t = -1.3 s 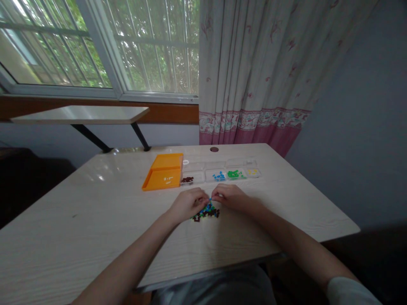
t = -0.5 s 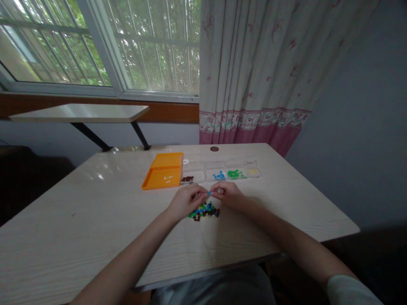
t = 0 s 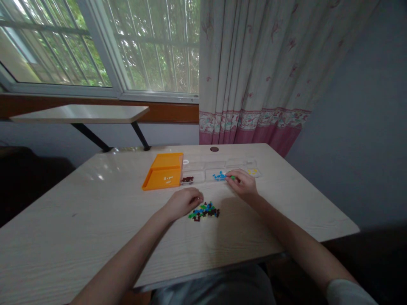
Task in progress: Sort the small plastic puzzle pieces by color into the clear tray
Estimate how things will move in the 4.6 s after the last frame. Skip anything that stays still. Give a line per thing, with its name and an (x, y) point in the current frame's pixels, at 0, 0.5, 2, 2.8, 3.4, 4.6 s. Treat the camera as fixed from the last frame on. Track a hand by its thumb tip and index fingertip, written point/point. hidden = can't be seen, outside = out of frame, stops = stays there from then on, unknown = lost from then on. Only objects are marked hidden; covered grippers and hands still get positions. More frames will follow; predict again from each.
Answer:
small dark brown puzzle piece: hidden hidden (207, 196) (195, 181) (192, 179) (185, 179)
left hand: (201, 201)/(202, 203) (200, 201)/(202, 203) (205, 197)/(205, 197) (196, 186)/(196, 186) (189, 183)/(189, 181) (184, 178)/(184, 176)
right hand: (228, 179)/(226, 177) (230, 178)/(228, 176) (210, 198)/(209, 196) (216, 203)/(216, 201) (221, 211)/(219, 210) (221, 209)/(220, 208)

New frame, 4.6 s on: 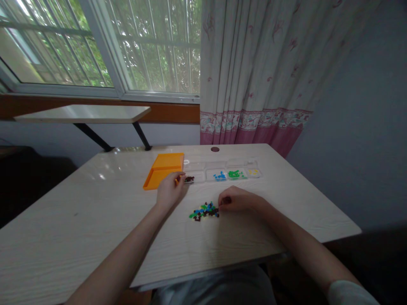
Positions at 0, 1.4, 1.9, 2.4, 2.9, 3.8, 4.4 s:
small dark brown puzzle piece: (219, 208) (185, 178) (185, 177) hidden hidden hidden hidden
left hand: (185, 178)/(185, 176) (182, 184)/(179, 184) (182, 184)/(179, 184) (182, 183)/(179, 185) (198, 195)/(198, 198) (207, 198)/(206, 199) (204, 198)/(206, 198)
right hand: (222, 209)/(221, 208) (189, 181)/(186, 180) (188, 180)/(187, 180) (191, 176)/(188, 177) (217, 197)/(216, 197) (210, 197)/(209, 195) (210, 197)/(209, 194)

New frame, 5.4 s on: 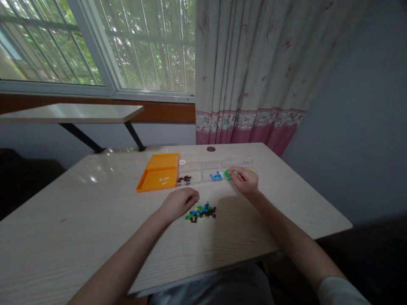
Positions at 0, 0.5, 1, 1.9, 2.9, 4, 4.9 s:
small green puzzle piece: (228, 171) (228, 171) (236, 172) hidden hidden hidden hidden
small dark brown puzzle piece: hidden hidden hidden (205, 197) (192, 180) (188, 178) hidden
left hand: (197, 199)/(198, 201) (195, 199)/(197, 201) (191, 201)/(198, 199) (200, 201)/(203, 201) (190, 184)/(191, 182) (185, 179)/(184, 178) (200, 198)/(203, 198)
right hand: (230, 172)/(229, 171) (231, 173)/(230, 171) (239, 171)/(237, 170) (207, 201)/(206, 197) (213, 201)/(207, 201) (213, 202)/(210, 202) (210, 195)/(210, 196)

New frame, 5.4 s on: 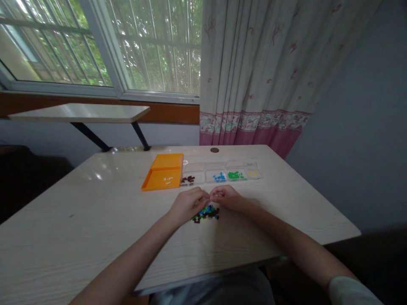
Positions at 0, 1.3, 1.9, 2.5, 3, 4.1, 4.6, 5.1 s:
small green puzzle piece: (210, 197) (221, 182) (226, 179) (226, 179) (236, 171) hidden hidden hidden
small green puzzle piece: hidden hidden hidden hidden hidden (208, 199) (222, 180) (223, 177)
left hand: (206, 200)/(208, 200) (201, 203)/(202, 205) (202, 202)/(203, 204) (200, 203)/(202, 203) (200, 203)/(203, 202) (205, 200)/(206, 200) (202, 204)/(200, 203) (201, 203)/(201, 203)
right hand: (210, 199)/(211, 201) (222, 185)/(221, 184) (227, 181)/(225, 181) (228, 181)/(226, 180) (238, 171)/(238, 170) (211, 201)/(210, 199) (223, 184)/(221, 182) (225, 181)/(223, 179)

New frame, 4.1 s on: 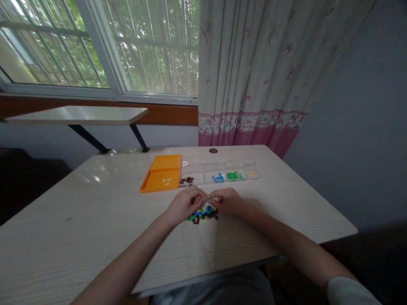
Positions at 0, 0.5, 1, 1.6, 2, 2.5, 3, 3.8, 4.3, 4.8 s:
small green puzzle piece: (207, 199) (220, 180) (222, 178) (223, 177) (229, 172) (237, 170) hidden hidden hidden hidden
small green puzzle piece: hidden hidden hidden hidden (201, 205) (201, 200) (208, 199) (224, 179) stops
left hand: (204, 200)/(205, 200) (201, 204)/(200, 204) (200, 204)/(200, 203) (198, 205)/(201, 205) (198, 204)/(200, 206) (199, 199)/(199, 200) (204, 200)/(203, 200) (200, 207)/(197, 207) stops
right hand: (210, 201)/(209, 200) (222, 184)/(220, 182) (224, 182)/(221, 180) (224, 182)/(221, 179) (232, 174)/(230, 172) (239, 170)/(237, 169) (211, 201)/(209, 199) (226, 183)/(225, 181) stops

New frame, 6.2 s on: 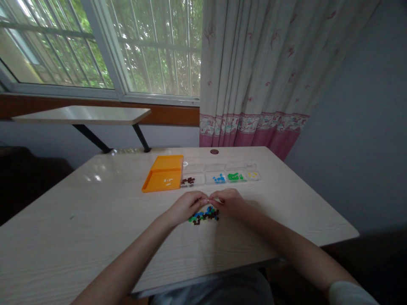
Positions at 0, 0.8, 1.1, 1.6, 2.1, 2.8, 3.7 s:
small white puzzle piece: (209, 199) (209, 198) (204, 195) (197, 183) (196, 183) (168, 179) hidden
left hand: (207, 201)/(208, 205) (208, 201)/(209, 199) (202, 195)/(202, 195) (195, 190)/(197, 185) (195, 189)/(196, 185) (171, 179)/(168, 178) (208, 204)/(208, 204)

